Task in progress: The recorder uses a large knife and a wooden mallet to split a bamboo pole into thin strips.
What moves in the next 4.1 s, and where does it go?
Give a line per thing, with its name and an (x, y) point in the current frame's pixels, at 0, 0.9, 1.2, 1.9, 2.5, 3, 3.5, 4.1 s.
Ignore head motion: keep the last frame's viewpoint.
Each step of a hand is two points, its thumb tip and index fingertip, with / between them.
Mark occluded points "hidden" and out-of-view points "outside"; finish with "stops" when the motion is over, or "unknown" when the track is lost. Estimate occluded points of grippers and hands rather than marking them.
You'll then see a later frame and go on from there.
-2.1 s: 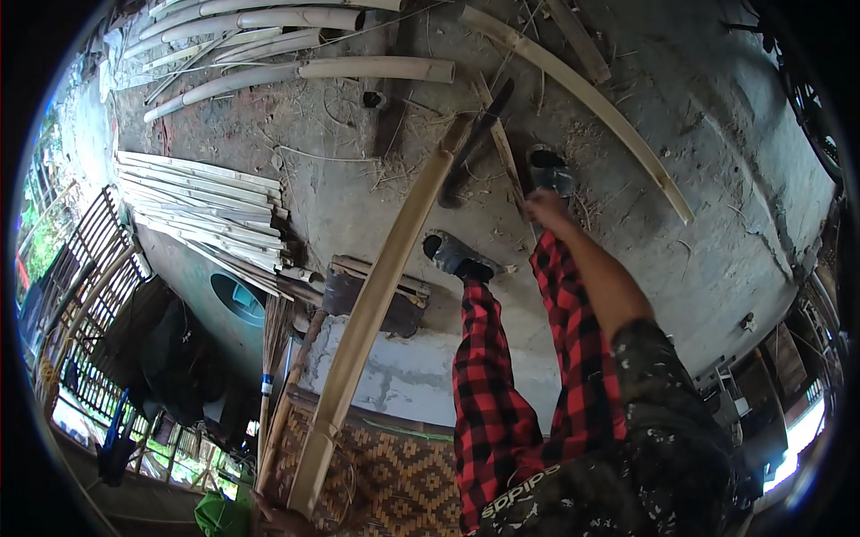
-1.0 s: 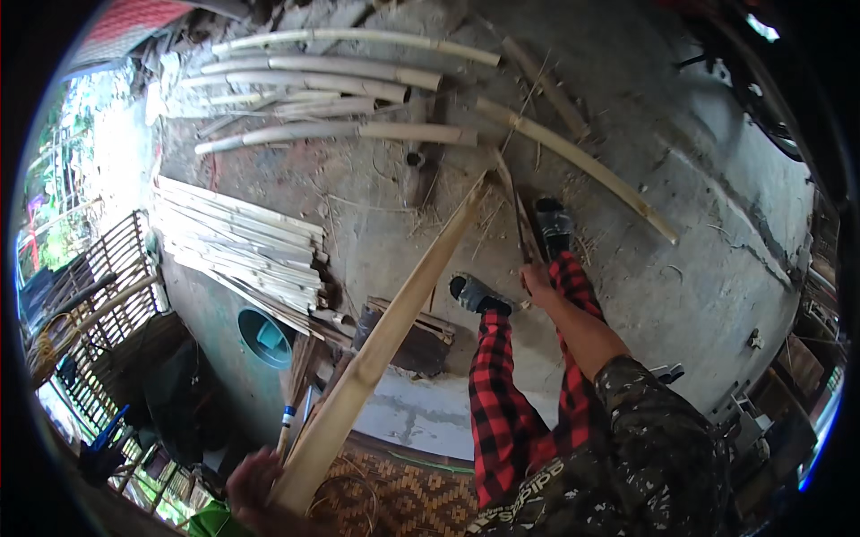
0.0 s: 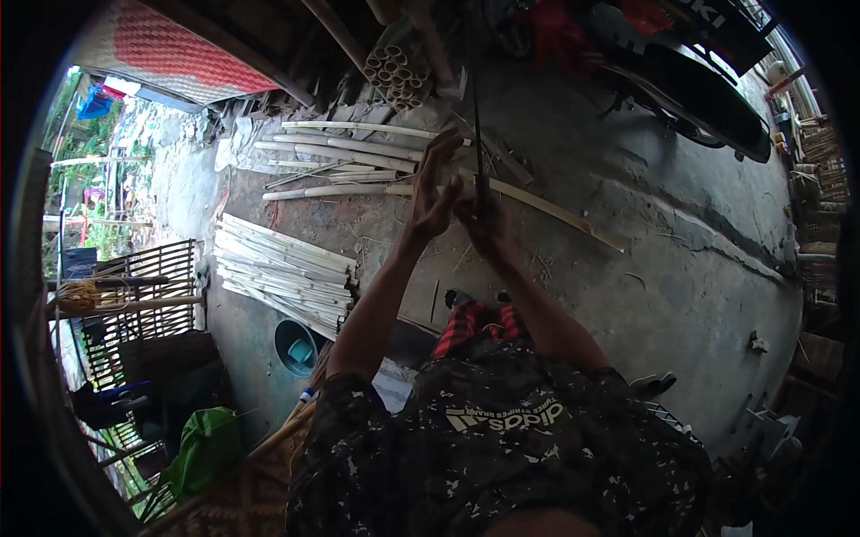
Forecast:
large knife: (478, 154) (446, 157) (431, 209) (440, 216) (441, 220) (449, 254) (465, 241) hidden
long split bamboo piece: (457, 201) (435, 212) (431, 210) (434, 216) (439, 221) (432, 241) (430, 223) (430, 143)
left hand: (464, 178)/(456, 134) (432, 199)/(432, 192) (433, 204)/(429, 199) (435, 207)/(432, 200) (291, 115)/(270, 91) (408, 166)/(414, 151) (425, 166)/(432, 147) (412, 206)/(426, 208)
right hand: (454, 209)/(464, 190) (489, 242)/(495, 232) (488, 273)/(496, 266) (494, 275)/(500, 260) (499, 277)/(506, 264) (493, 291)/(507, 282) (487, 264)/(501, 256) (429, 195)/(437, 205)

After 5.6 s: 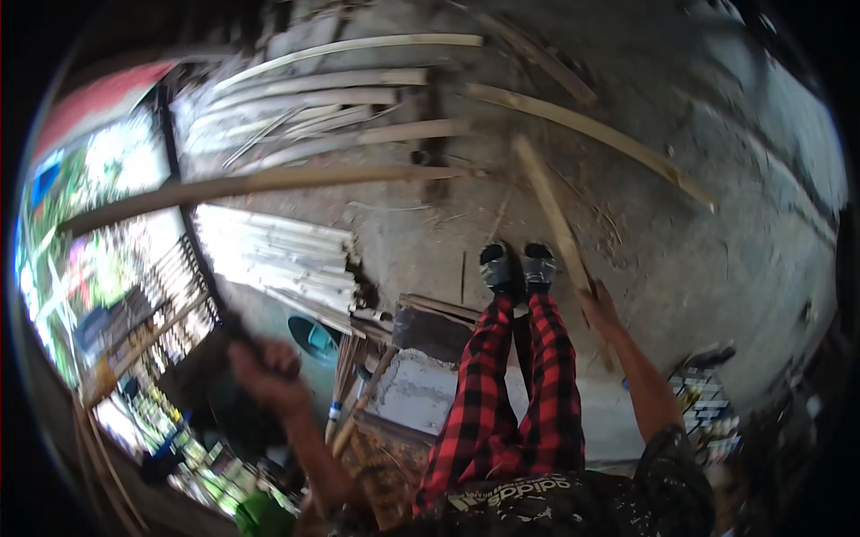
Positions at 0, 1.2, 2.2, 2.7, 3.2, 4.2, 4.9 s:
large knife: (196, 248) (372, 328) (396, 297) (397, 252) (386, 224) (413, 212) (453, 209)
wooden stick mallet: (562, 235) (559, 216) (571, 226) (549, 171) (521, 119) (513, 158) (548, 195)
long split bamboo piece: (302, 177) (324, 193) (375, 210) (329, 105) (320, 114) (347, 134) (353, 125)
narrow bamboo strip: hidden (376, 208) (431, 219) (369, 74) (339, 83) (362, 116) (374, 108)
left hand: (227, 345)/(257, 346) (378, 383)/(361, 357) (398, 355)/(388, 334) (400, 298)/(390, 279) (389, 261)/(383, 248) (413, 237)/(410, 233) (468, 229)/(469, 234)
right hand: (578, 288)/(586, 280) (641, 353)/(677, 295) (608, 299)/(628, 244) (584, 247)/(602, 191) (564, 224)/(579, 173) (557, 225)/(569, 187) (487, 246)/(503, 233)

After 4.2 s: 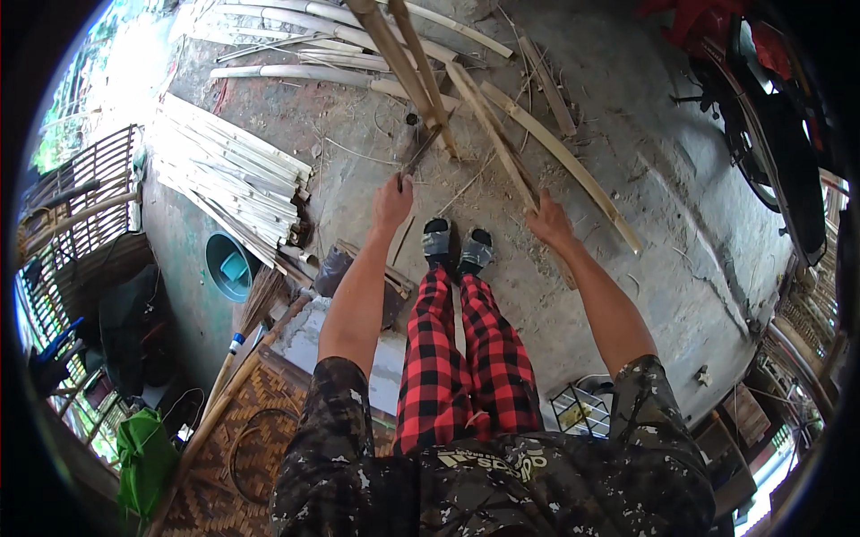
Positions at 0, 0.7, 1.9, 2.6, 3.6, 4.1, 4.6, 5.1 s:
large knife: (418, 153) (446, 167) (464, 207) (460, 200) (472, 192) (460, 188) (471, 189) (468, 187)
wooden stick mallet: (504, 152) (510, 192) stops
long split bamboo piece: (400, 67) (403, 64) (448, 75) (385, 88) (403, 68) (391, 64) (430, 68) (414, 63)
narrow bamboo strip: (422, 60) (427, 61) (452, 78) (377, 56) (431, 27) (386, 37) (417, 34) (409, 26)
left hand: (410, 173)/(404, 171) (453, 187)/(448, 193) (445, 28)/(388, 17) (429, 99)/(431, 90) (432, 72)/(439, 77) (423, 70)/(430, 72) (464, 87)/(461, 89) (447, 76)/(452, 83)
right hand: (528, 208)/(545, 185) (468, 204)/(478, 202) (460, 243)/(474, 241) (455, 230)/(470, 233) (455, 215)/(465, 229) (456, 225)/(461, 229) (465, 230)/(471, 225) (453, 210)/(464, 230)

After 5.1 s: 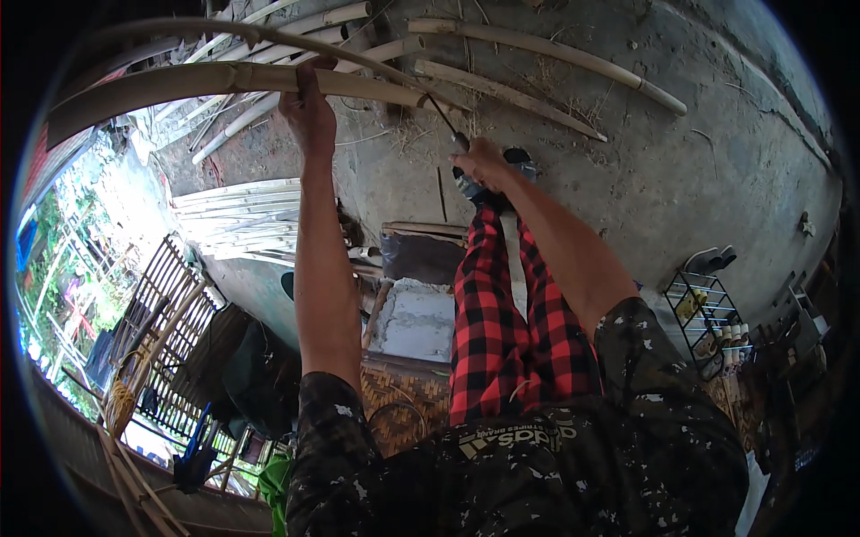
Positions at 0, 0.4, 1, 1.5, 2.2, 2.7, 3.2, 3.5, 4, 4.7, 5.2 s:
large knife: (447, 124) (431, 129) (375, 122) (406, 120) (385, 126) (391, 124) (384, 140) (393, 124) (386, 121) (393, 124) (404, 121)
wooden stick mallet: (515, 98) (515, 98) (515, 98) (515, 98) (515, 98) (515, 98) (515, 98) (515, 98) (492, 58) (436, 65) (458, 88)
long split bamboo piece: (269, 78) (245, 94) (199, 150) (223, 141) (305, 122) (362, 162) (351, 178) (364, 159) (369, 160) (367, 160) (380, 156)
narrow bamboo strip: (269, 35) (245, 54) (200, 115) (224, 98) (307, 88) (330, 101) (316, 122) (335, 95) (341, 88) (343, 87) (357, 83)
left hand: (306, 61)/(326, 56) (276, 79)/(290, 64) (210, 128)/(227, 105) (255, 116)/(270, 93) (365, 157)/(372, 147) (418, 144)/(425, 140) (406, 171)/(418, 169) (408, 165)/(420, 165) (404, 155)/(414, 152) (409, 156)/(413, 154) (413, 150)/(420, 156)
right hand: (446, 155)/(470, 168) (425, 156)/(450, 172) (382, 163)/(409, 171) (405, 155)/(431, 161) (401, 156)/(408, 166) (421, 149)/(420, 154) (462, 109)/(458, 102) (535, 107)/(536, 79) (536, 94)/(544, 79) (454, 80)/(457, 47) (472, 86)/(475, 57)

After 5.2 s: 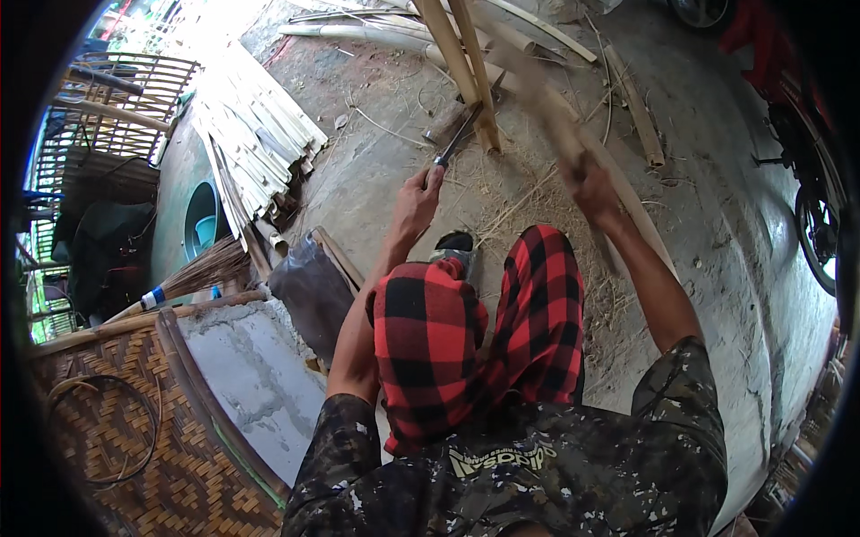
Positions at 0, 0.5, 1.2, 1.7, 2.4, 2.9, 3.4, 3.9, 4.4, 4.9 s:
large knife: (460, 133) (458, 145) (456, 155) (440, 145) (458, 151) (524, 174) (502, 171) (482, 158) (467, 156) (478, 172)
wooden stick mallet: (559, 128) (544, 153) (556, 166) (566, 203) stops
long split bamboo piece: (450, 51) (447, 65) (363, 63) (336, 74) (363, 108) (363, 108) (392, 114) (365, 56) (351, 48) (300, 55)
narrow bamboo strip: (473, 48) (467, 59) (413, 60) (368, 63) (441, 74) stops
left hand: (436, 167)/(431, 186) (442, 170)/(436, 188) (436, 177)/(434, 198) (420, 158)/(432, 177) (449, 156)/(473, 167) (504, 165)/(513, 181) (458, 134)/(453, 135) (426, 106)/(415, 105) (408, 95)/(397, 94) (347, 80)/(340, 81)
right hand: (558, 157)/(576, 145) (561, 181)/(583, 172) (561, 200)/(578, 195) (572, 238)/(588, 231) (590, 214)/(599, 209) (546, 209)/(560, 194) (537, 203)/(554, 203) (519, 199)/(530, 210) (508, 203)/(517, 213) (521, 222)/(528, 239)

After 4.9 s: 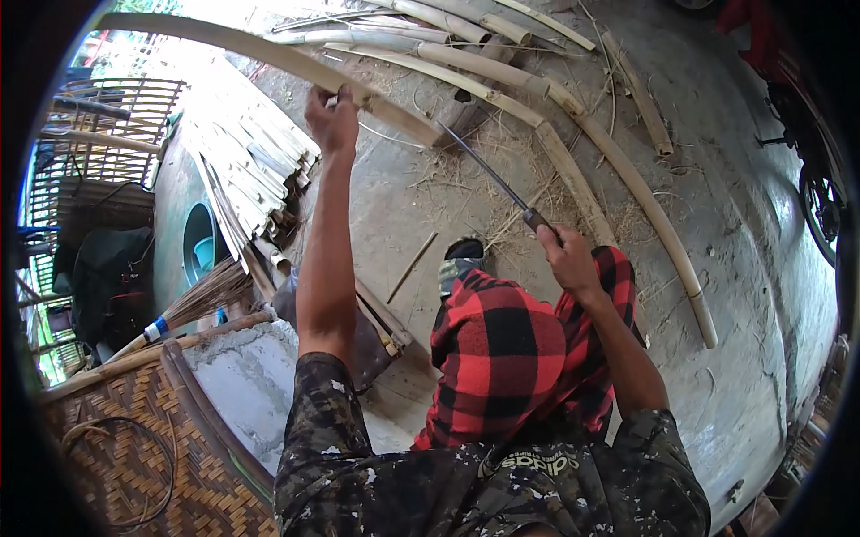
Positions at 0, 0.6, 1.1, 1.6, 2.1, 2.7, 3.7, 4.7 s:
large knife: (492, 175) (610, 157) (619, 166) (631, 176) (673, 219) (674, 375) (791, 303) hidden
long split bamboo piece: (289, 60) (352, 87) (318, 91) stops
narrow bamboo strip: (443, 74) (443, 74) (443, 74) (393, 99) (324, 78) stops
curved bamboo half-pole: (649, 204) (649, 204) (649, 204) (649, 204) (649, 204) (649, 204) (693, 194) hidden
left hand: (342, 83)/(334, 84) (351, 87)/(346, 89) (526, 114)/(531, 126) (476, 140)/(475, 143) (431, 121)/(426, 119) (641, 211)/(656, 190) (616, 178)/(625, 181) unknown
right hand: (542, 226)/(549, 243) (639, 230)/(634, 252) (653, 245)/(641, 266) (656, 250)/(644, 271) (680, 289)/(663, 304) (639, 402)/(626, 408) (764, 306)/(752, 305) unknown

